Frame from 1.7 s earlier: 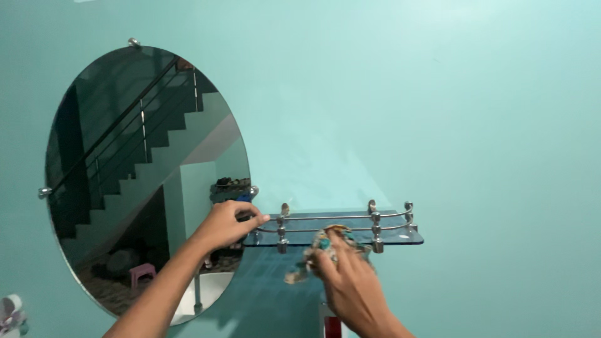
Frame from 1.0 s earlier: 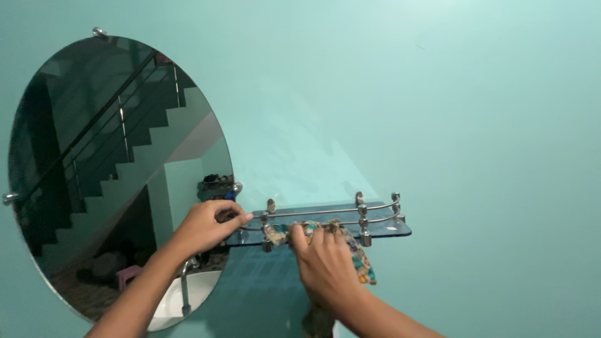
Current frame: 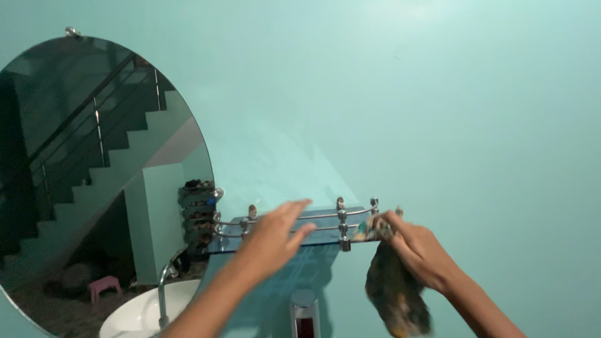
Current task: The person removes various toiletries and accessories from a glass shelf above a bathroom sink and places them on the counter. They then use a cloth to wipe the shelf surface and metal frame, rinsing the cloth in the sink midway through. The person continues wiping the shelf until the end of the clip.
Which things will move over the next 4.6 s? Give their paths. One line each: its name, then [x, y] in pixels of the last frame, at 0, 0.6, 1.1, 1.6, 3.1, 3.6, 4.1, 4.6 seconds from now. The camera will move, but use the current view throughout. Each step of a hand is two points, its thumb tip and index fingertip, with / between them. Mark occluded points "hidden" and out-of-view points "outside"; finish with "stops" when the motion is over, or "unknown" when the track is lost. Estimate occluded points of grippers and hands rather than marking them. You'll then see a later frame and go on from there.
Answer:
floral patterned cloth: [393, 277] [392, 262] [467, 242] [332, 204] [364, 212] [373, 212] [397, 237] [422, 240]
left hand: [315, 226]/[310, 203] [318, 218]/[320, 215] [317, 218]/[320, 215] [268, 205]/[263, 204] [304, 192]/[296, 187] [359, 193]/[346, 192] [356, 192]/[346, 196] [353, 196]/[341, 197]
right hand: [388, 239]/[378, 225] [384, 247]/[375, 232] [443, 195]/[439, 191] [313, 207]/[294, 201] [356, 204]/[358, 201] [362, 209]/[352, 213] [403, 223]/[386, 217] [416, 235]/[392, 214]

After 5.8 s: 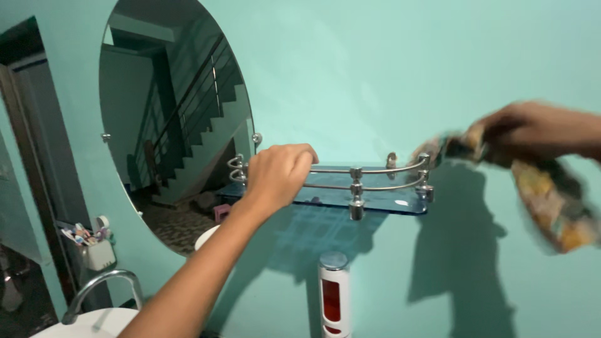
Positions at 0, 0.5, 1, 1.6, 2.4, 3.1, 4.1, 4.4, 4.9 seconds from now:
floral patterned cloth: [531, 183] [399, 243] [435, 203] [439, 243] [356, 193] [320, 200] [267, 257] [365, 139] [336, 192]
left hand: [304, 155]/[312, 163] [304, 169]/[305, 147] [302, 173]/[296, 173] [291, 172]/[290, 176] [298, 171]/[296, 174] [220, 177]/[227, 165] [223, 192]/[213, 162] [212, 166]/[219, 146] [214, 162]/[233, 163]
right hand: [488, 145]/[465, 145] [353, 176]/[357, 164] [370, 169]/[367, 159] [370, 162]/[354, 151] [341, 222]/[327, 192] [275, 186]/[271, 157] [270, 220]/[250, 192] [344, 64]/[337, 35] [288, 173]/[278, 179]

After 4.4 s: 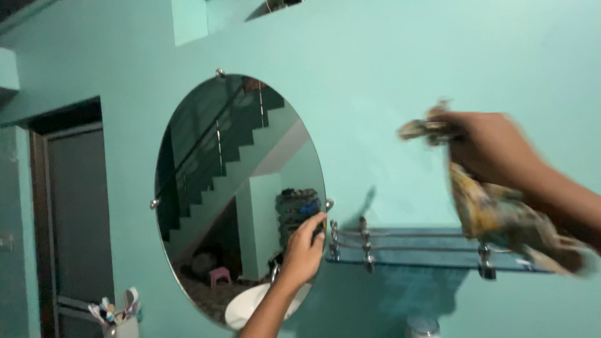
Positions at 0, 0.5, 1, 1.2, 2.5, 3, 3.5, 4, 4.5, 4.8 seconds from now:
floral patterned cloth: [488, 207] [430, 252] [404, 254] [400, 249] [462, 237] [488, 239] [491, 242] [485, 248] [482, 238] [506, 245]
left hand: [322, 232]/[324, 213] [326, 229]/[338, 228] [325, 229]/[339, 226] [324, 229]/[340, 224] [328, 233]/[339, 225] [399, 216]/[399, 208] [423, 236]/[415, 235] [427, 234]/[410, 238] [425, 234]/[410, 238] [430, 235]/[418, 239]
right hand: [463, 149]/[449, 126] [381, 235]/[362, 242] [393, 243]/[371, 237] [382, 230]/[365, 226] [454, 222]/[442, 223] [477, 231]/[456, 239] [495, 240]/[476, 245] [481, 248]/[468, 249] [459, 244]/[448, 244] [505, 253]/[489, 252]

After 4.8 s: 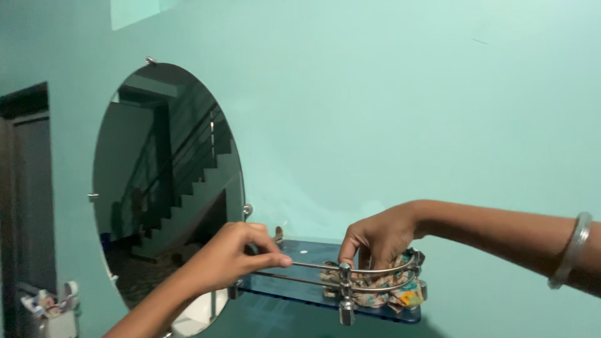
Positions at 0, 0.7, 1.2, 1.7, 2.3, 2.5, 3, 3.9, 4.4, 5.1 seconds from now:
floral patterned cloth: [380, 282] [373, 270] [386, 253] [402, 259] [392, 276] [403, 270] [377, 282] [392, 270] [426, 324] [376, 324]
left hand: [289, 264]/[282, 266] [317, 271]/[312, 269] [319, 261]/[309, 272] [317, 261]/[306, 272] [317, 263]/[303, 272] [320, 262]/[307, 272] [318, 263]/[306, 271] [314, 263]/[308, 266] [311, 266]/[304, 267] [304, 269]/[299, 270]
right hand: [376, 291]/[361, 287] [353, 268]/[341, 264] [383, 252]/[369, 255] [391, 262]/[372, 265] [393, 275]/[370, 277] [392, 267]/[368, 272] [383, 272]/[366, 275] [414, 269]/[395, 257] [433, 285]/[436, 271] outside/[358, 313]

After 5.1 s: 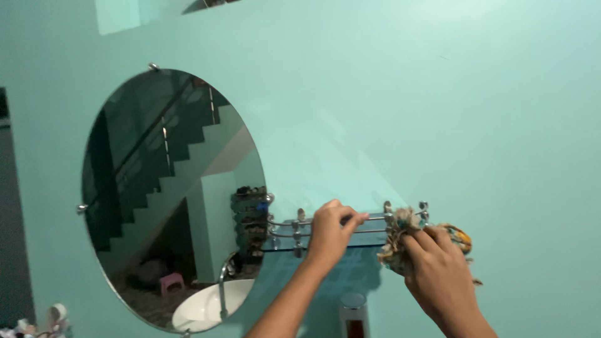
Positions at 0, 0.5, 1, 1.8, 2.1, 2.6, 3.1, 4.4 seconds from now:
floral patterned cloth: [421, 242] [371, 255] [401, 255] [401, 278] [402, 282] [393, 284] outside [353, 257]
left hand: [366, 217]/[358, 220] [315, 229]/[314, 219] [312, 224]/[313, 220] [309, 225]/[310, 221] [309, 225]/[310, 221] [308, 225]/[311, 220] [310, 225]/[311, 221] [268, 238]/[278, 220]
right hand: [409, 260]/[407, 239] [346, 276]/[346, 255] [376, 263]/[376, 244] [370, 267]/[368, 250] [372, 282]/[374, 259] [374, 262]/[373, 255] outside/[397, 315] [347, 283]/[353, 264]

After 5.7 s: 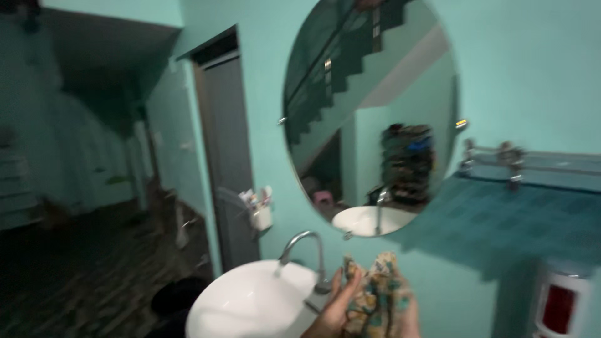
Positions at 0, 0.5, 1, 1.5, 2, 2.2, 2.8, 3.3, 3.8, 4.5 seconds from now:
floral patterned cloth: [376, 299] [290, 322] [292, 311] [296, 301] [294, 302] [296, 300] [295, 306] [290, 321] [308, 310] [291, 313]
chrome tap handle: [317, 306] [317, 284] [327, 284] [329, 284] [329, 286] [330, 287] [327, 285] [316, 283] hidden hidden
left hand: [355, 275]/[347, 269] [274, 288]/[281, 289] [273, 277]/[282, 280] [281, 272]/[290, 274] [281, 274]/[287, 275] [282, 267]/[287, 265] [283, 270]/[286, 269] [281, 294]/[287, 289] [287, 276]/[291, 276] [265, 267]/[263, 270]
right hand: [399, 276]/[383, 272] [325, 283]/[321, 285] [333, 278]/[342, 293] [333, 283]/[345, 291] [331, 284]/[346, 277] [330, 283]/[344, 277] [330, 284]/[341, 280] [315, 270]/[322, 266] [299, 270]/[292, 273] [303, 241]/[301, 256]

